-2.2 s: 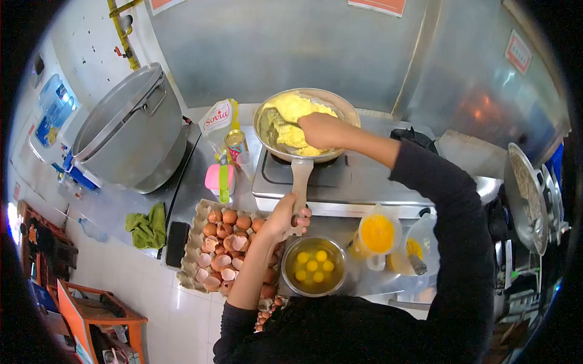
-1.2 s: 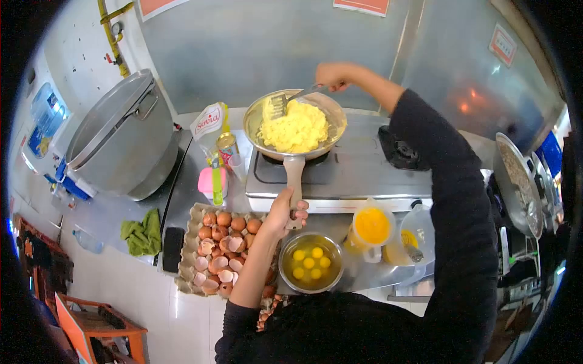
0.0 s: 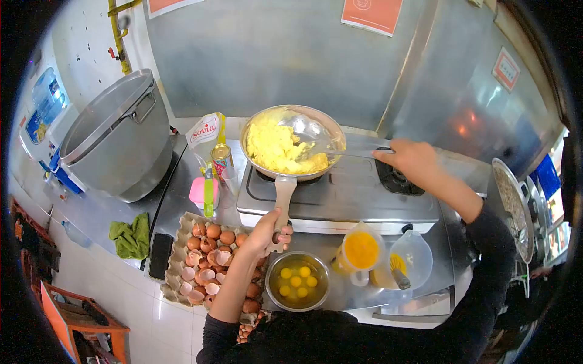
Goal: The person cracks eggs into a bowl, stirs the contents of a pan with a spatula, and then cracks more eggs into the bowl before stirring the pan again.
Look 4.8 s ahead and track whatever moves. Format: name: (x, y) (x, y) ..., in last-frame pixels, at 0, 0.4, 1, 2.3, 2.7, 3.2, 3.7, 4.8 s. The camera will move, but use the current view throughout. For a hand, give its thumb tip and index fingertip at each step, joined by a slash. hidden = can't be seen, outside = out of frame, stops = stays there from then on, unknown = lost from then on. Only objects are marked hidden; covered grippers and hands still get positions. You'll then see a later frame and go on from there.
metal slotted spatula: (344, 152) (313, 144) (311, 115) (311, 160) (329, 124) (300, 106) (305, 148) (332, 173)
frying pan with beige handle: (292, 143) (292, 145) (285, 136) (289, 144) (282, 143) (280, 139) (285, 142) (291, 148)
right hand: (398, 162)/(384, 153) (344, 134)/(346, 133) (345, 109)/(345, 110) (339, 171)/(333, 164) (363, 117)/(364, 119) (332, 101)/(324, 101) (365, 146)/(357, 141) (374, 179)/(363, 176)

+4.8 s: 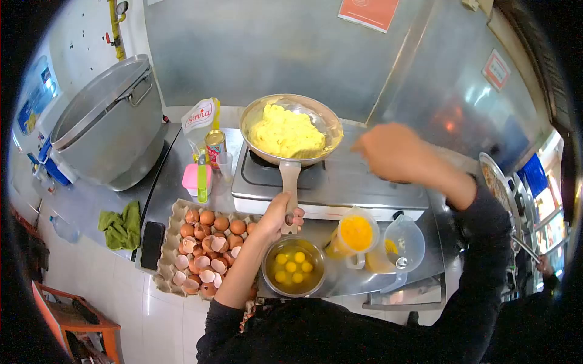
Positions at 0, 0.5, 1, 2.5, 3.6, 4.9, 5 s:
metal slotted spatula: (335, 151) (320, 130) (300, 118) (335, 148) (334, 104) (311, 134) (314, 125)
right hand: (375, 156)/(363, 154) (354, 121)/(350, 122) (332, 109)/(333, 108) (377, 162)/(364, 156) (358, 93)/(359, 96) (341, 139)/(330, 135) (356, 120)/(339, 121)

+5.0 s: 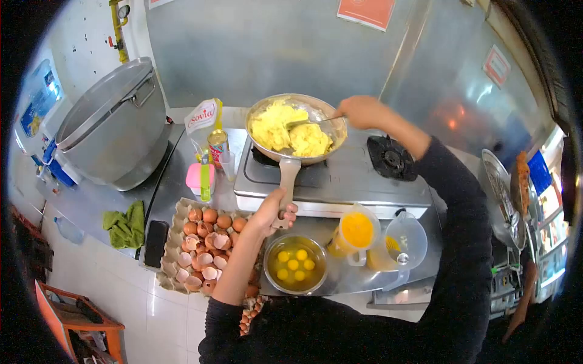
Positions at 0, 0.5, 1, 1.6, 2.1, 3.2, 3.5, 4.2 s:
metal slotted spatula: (312, 122) (318, 148) (341, 147) (334, 119) (315, 130) (331, 132) (340, 133) (327, 102)
frying pan with beige handle: (297, 128) (297, 125) (296, 127) (297, 128) (295, 124) (297, 119) (299, 121) (293, 113)
right hand: (354, 117)/(338, 118) (360, 155)/(339, 151) (390, 138)/(370, 139) (370, 105)/(369, 106) (336, 142)/(334, 137) (363, 145)/(349, 137) (382, 138)/(370, 134) (356, 93)/(356, 96)

